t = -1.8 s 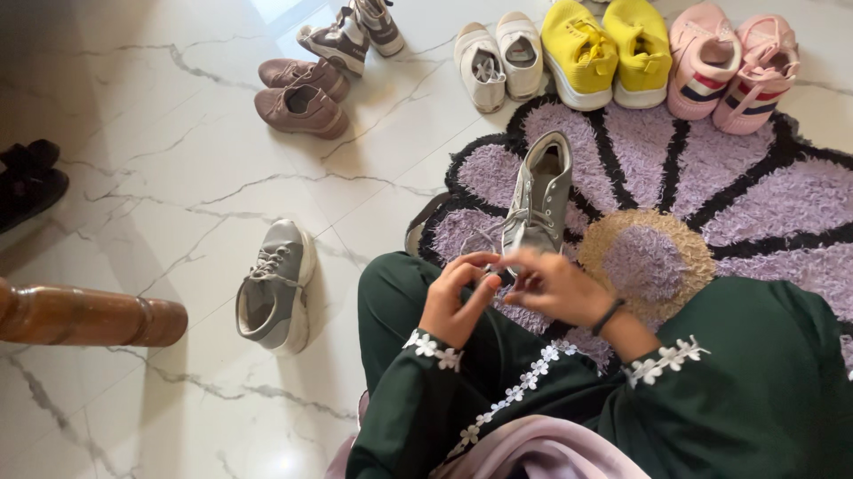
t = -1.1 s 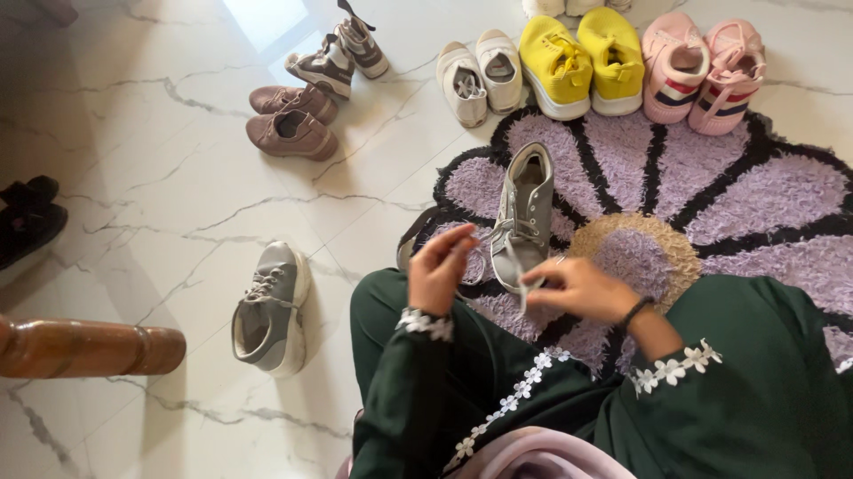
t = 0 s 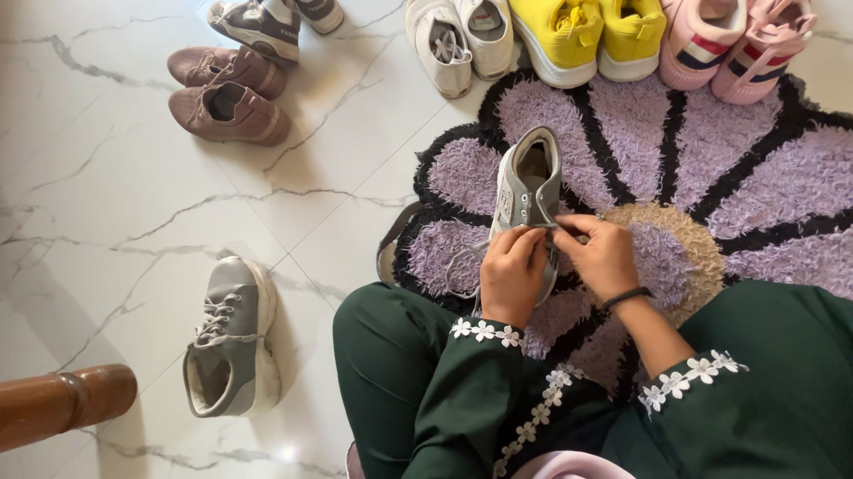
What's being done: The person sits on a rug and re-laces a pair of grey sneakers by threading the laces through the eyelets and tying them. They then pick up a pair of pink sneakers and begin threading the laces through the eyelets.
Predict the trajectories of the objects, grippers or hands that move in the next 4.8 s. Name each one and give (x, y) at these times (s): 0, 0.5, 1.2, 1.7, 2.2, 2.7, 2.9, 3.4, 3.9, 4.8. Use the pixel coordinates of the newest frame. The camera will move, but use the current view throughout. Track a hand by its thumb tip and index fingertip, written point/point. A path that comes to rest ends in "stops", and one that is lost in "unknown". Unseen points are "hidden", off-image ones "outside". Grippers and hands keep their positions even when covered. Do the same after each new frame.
grey shoelace: (540, 228) (544, 231) (547, 229) (569, 217) (597, 202) (585, 221) (559, 229) (531, 249) (532, 253) (522, 219)
left hand: (541, 242)/(539, 230) (542, 245)/(542, 230) (542, 242)/(533, 225) (504, 256)/(496, 230) (506, 278)/(503, 252) (507, 274)/(505, 258) (507, 275)/(507, 260) (543, 306)/(549, 277) (520, 275)/(523, 270) (475, 227)/(471, 223)
right hand: (557, 233)/(560, 217) (560, 236)/(560, 221) (574, 222)/(573, 212) (683, 211)/(677, 197) (757, 182)/(730, 207) (675, 218)/(658, 181) (595, 243)/(597, 177) (556, 338)/(536, 310) (552, 265)/(541, 239) (611, 224)/(608, 206)

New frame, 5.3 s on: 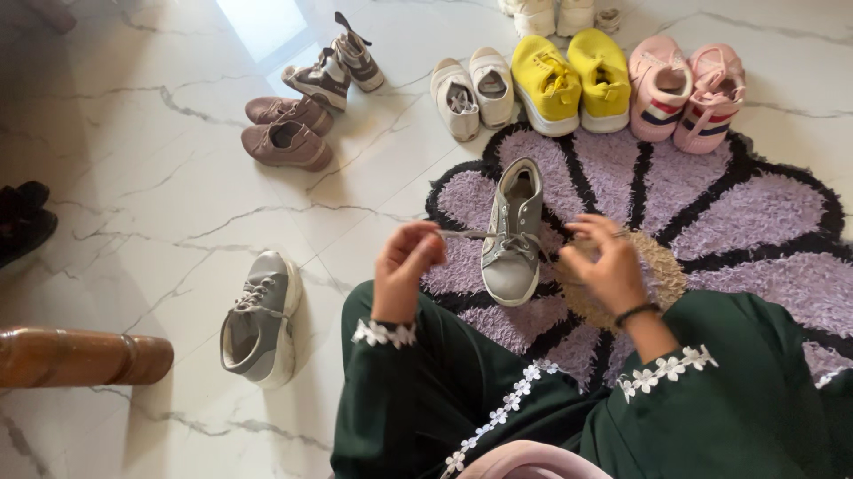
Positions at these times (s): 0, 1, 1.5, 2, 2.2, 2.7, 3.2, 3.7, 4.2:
grey sneaker: (514, 232) (514, 232) (514, 232) (522, 227) (527, 226) (541, 227) (546, 227) stops
grey shoelace: (498, 238) (527, 254) (521, 257) (523, 249) (527, 246) (535, 243) (558, 235) (560, 237) (562, 242)
left hand: (432, 241)/(435, 230) (524, 279)/(517, 266) (481, 257)/(480, 247) (499, 239)/(498, 234) (501, 233)/(497, 232) (524, 246)/(525, 233) (543, 234)/(541, 228) (544, 231)/(540, 224) (552, 233)/(548, 228)
right hand: (562, 247)/(567, 227) (524, 297)/(526, 269) (509, 301)/(513, 289) (555, 273)/(550, 254) (548, 259)/(552, 253) (542, 241)/(566, 221) (573, 237)/(571, 236) (580, 241)/(577, 239) (580, 241)/(578, 238)

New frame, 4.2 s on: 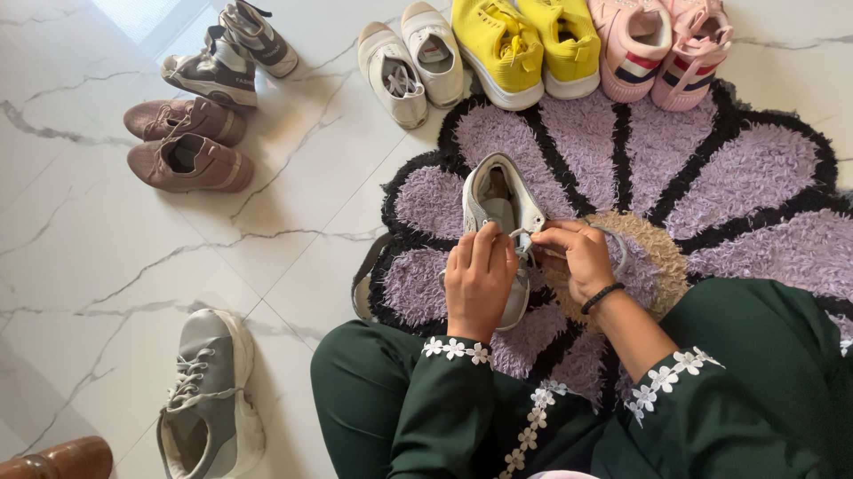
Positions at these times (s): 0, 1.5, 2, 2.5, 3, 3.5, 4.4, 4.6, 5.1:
grey sneaker: (501, 236) (500, 233) (496, 233) (495, 232) (494, 232) (495, 234) (501, 246) (527, 240) (814, 205)
grey shoelace: (521, 243) (527, 247) (523, 243) (520, 245) (519, 248) (520, 248) (507, 253) (529, 250) (841, 222)
left hand: (508, 242)/(502, 237) (526, 260)/(524, 248) (524, 254)/(522, 243) (511, 248)/(513, 244) (510, 254)/(513, 247) (512, 248)/(515, 237) (488, 238)/(458, 216) (504, 217)/(497, 201) (786, 159)/(791, 139)
right hand: (541, 235)/(538, 230) (536, 235)/(531, 235) (535, 234)/(530, 240) (526, 240)/(524, 240) (527, 243)/(524, 238) (528, 243)/(525, 236) (531, 236)/(525, 234) (561, 229)/(557, 229) outside

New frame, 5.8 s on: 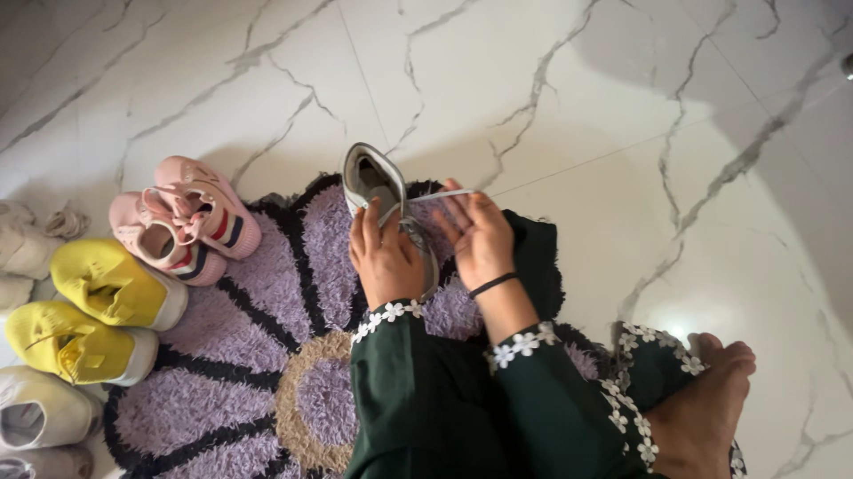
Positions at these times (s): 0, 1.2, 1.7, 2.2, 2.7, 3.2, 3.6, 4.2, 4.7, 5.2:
grey sneaker: (389, 217) (399, 223) (394, 224) (391, 224) (380, 232) stops
grey shoelace: (420, 202) (474, 215) (420, 230) (414, 227) (412, 240) (404, 243) (435, 241) (400, 231) (374, 240) (366, 245)
left hand: (401, 240)/(395, 212) (397, 236)/(379, 217) (388, 238)/(372, 213) (395, 237)/(359, 206) (350, 249)/(331, 229) (366, 252)/(351, 238) (361, 241)/(353, 240) (357, 242)/(354, 243) (356, 244)/(348, 235) (359, 244)/(353, 234)
right hand: (477, 198)/(469, 197) (593, 199)/(576, 198) (435, 214)/(435, 205) (418, 234)/(429, 227) (452, 236)/(451, 225) (433, 227)/(428, 249) (540, 214)/(521, 209) (422, 215)/(419, 206) (383, 233)/(383, 223) (376, 240)/(372, 232)

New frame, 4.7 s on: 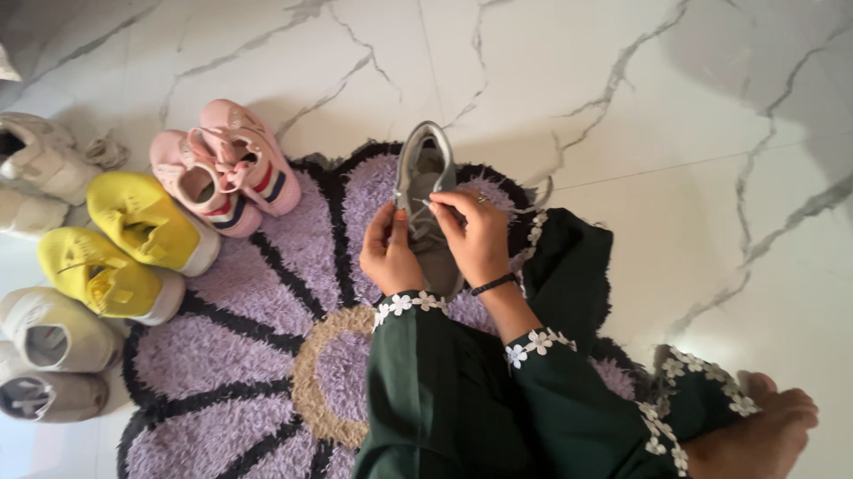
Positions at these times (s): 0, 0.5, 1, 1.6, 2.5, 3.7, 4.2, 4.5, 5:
grey sneaker: (428, 205) (429, 204) (430, 204) (427, 205) (431, 212) (254, 456) (272, 444) (272, 444) (252, 451)
grey shoelace: (425, 210) (416, 215) (416, 215) (407, 217) (421, 216) outside (271, 451) (276, 439) (253, 449)
left hand: (400, 212)/(392, 202) (403, 213)/(397, 202) (405, 214)/(400, 204) (399, 218)/(397, 209) (411, 226)/(407, 224) outside outside outside outside/(201, 469)
right hand: (435, 204)/(437, 194) (427, 211)/(425, 202) (423, 215)/(421, 206) (418, 218)/(411, 209) (446, 213)/(443, 203) (274, 449)/(287, 416) (305, 374)/(315, 367) (314, 369)/(325, 359) (280, 416)/(289, 396)

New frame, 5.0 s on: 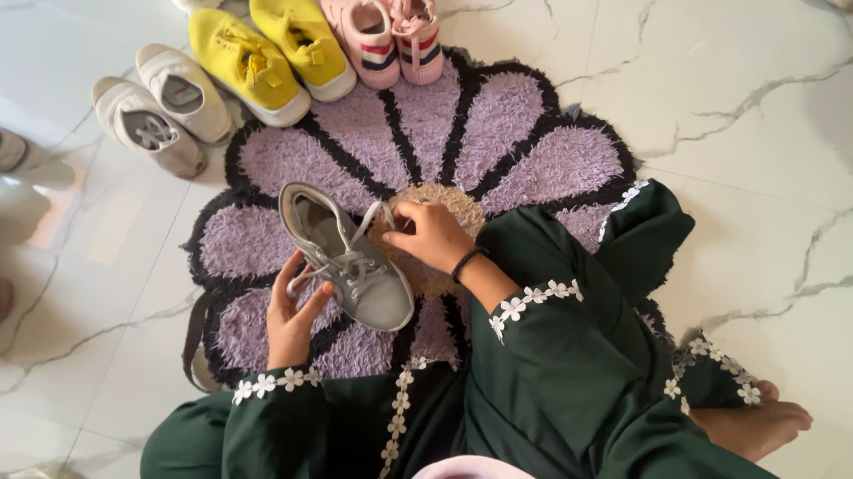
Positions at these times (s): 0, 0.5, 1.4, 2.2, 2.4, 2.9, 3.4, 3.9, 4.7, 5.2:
grey sneaker: (345, 257) (349, 261) (349, 261) (360, 261) (363, 253) stops
grey shoelace: (352, 253) (354, 251) (352, 254) (428, 215) (434, 209) (419, 212) (350, 256) (349, 253) (341, 247) (326, 254)
left hand: (326, 286)/(299, 251) (303, 273)/(304, 260) (288, 275)/(301, 268) (347, 255)/(316, 246) (336, 253)/(320, 241) (330, 257)/(328, 250) (347, 258)/(347, 250) (343, 256)/(343, 246) (222, 267)/(216, 257) (256, 261)/(257, 257)
right hand: (387, 235)/(396, 225) (385, 233)/(394, 224) (393, 221)/(402, 223) (522, 154)/(521, 145) (525, 164)/(542, 153) (485, 145)/(481, 132) (354, 252)/(349, 243) (354, 246)/(352, 242) (396, 235)/(381, 215) (398, 232)/(384, 212)

